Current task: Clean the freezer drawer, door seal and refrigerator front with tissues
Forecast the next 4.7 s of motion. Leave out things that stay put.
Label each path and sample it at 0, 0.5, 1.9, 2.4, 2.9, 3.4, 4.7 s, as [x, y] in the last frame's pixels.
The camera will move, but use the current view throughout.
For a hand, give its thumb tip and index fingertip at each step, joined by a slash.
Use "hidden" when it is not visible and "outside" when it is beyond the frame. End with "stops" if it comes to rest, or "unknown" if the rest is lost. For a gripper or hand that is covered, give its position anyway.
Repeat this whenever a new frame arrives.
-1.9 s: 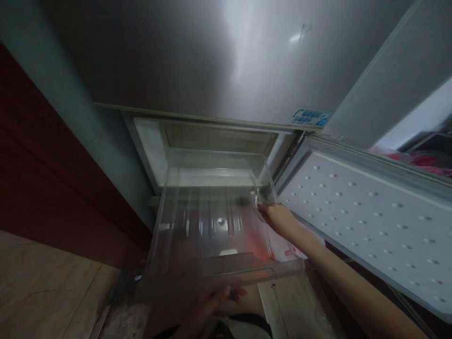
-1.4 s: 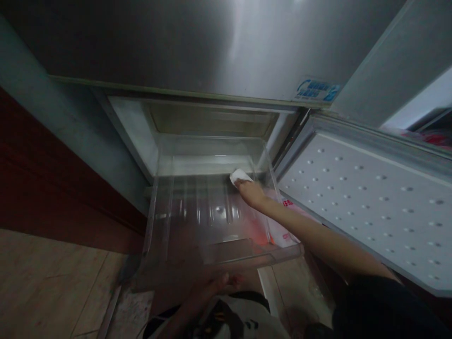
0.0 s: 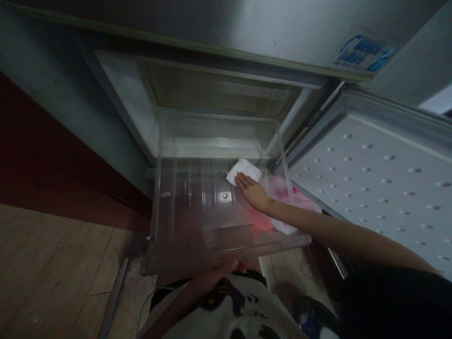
white tissue: [243, 172] [242, 187] [231, 224] [188, 232] [178, 239] [181, 242] [182, 242]
right hand: [244, 187]/[235, 178] [248, 197]/[234, 194] [238, 230]/[227, 233] [191, 236]/[186, 242] [185, 239]/[177, 243] [190, 238]/[180, 244] [190, 237]/[181, 244]

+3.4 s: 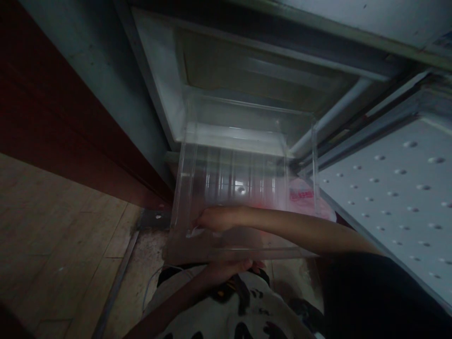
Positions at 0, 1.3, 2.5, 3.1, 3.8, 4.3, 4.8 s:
left hand: [252, 261]/[263, 268] [247, 259]/[256, 272] [246, 259]/[253, 272] [247, 259]/[256, 266] [239, 256]/[254, 276] [240, 257]/[252, 270] [241, 257]/[251, 270]
right hand: [203, 227]/[192, 231] [203, 226]/[193, 231] [205, 228]/[197, 235] [208, 234]/[197, 246] [205, 239]/[193, 248] [203, 230]/[193, 237] [204, 237]/[195, 246]

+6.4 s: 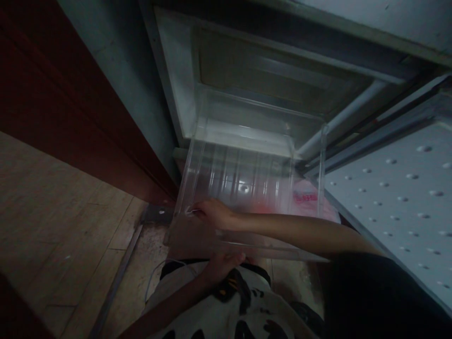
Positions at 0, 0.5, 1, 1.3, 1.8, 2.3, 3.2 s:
white tissue: [192, 211] [189, 218] [185, 229] [189, 229] [192, 203] [187, 222] [185, 224]
left hand: [244, 253]/[253, 268] [242, 254]/[249, 262] stops
right hand: [196, 213]/[190, 215] [193, 220]/[185, 225] [188, 235]/[178, 239] [193, 230]/[187, 236] [200, 205]/[196, 207] [195, 221]/[188, 226] [195, 221]/[191, 222]

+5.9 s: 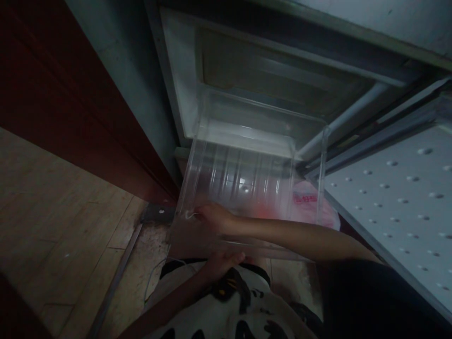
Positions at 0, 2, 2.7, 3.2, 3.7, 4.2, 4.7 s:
white tissue: [189, 215] [193, 225] [196, 224] [195, 224] [190, 228] [192, 224] [199, 221]
right hand: [197, 216]/[194, 219] [206, 233]/[192, 232] [209, 223]/[194, 235] [210, 228]/[196, 236] [203, 234]/[185, 242] [207, 228]/[189, 238] [212, 225]/[198, 235]

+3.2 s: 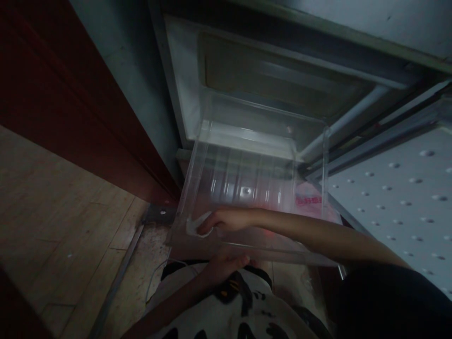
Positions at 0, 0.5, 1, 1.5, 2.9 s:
white tissue: [197, 225] [192, 230] [194, 225] [201, 223] [221, 228]
left hand: [247, 256]/[256, 259] [248, 256]/[255, 264] [247, 256]/[255, 265] [246, 256]/[254, 265] [246, 255]/[253, 269]
right hand: [212, 229]/[198, 237] [205, 235]/[187, 243] [208, 230]/[191, 239] [213, 227]/[200, 236] [236, 248]/[218, 248]

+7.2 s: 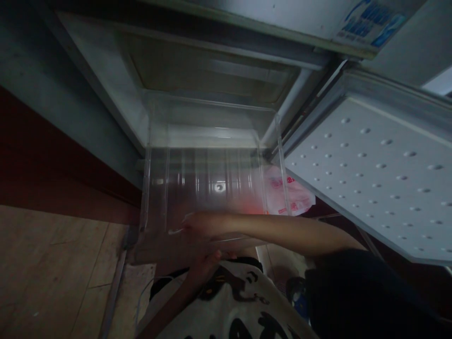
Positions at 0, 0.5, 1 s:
white tissue: [181, 225] [235, 216] [214, 220]
right hand: [191, 234]/[186, 241] [244, 219]/[244, 229] [219, 223]/[220, 229]

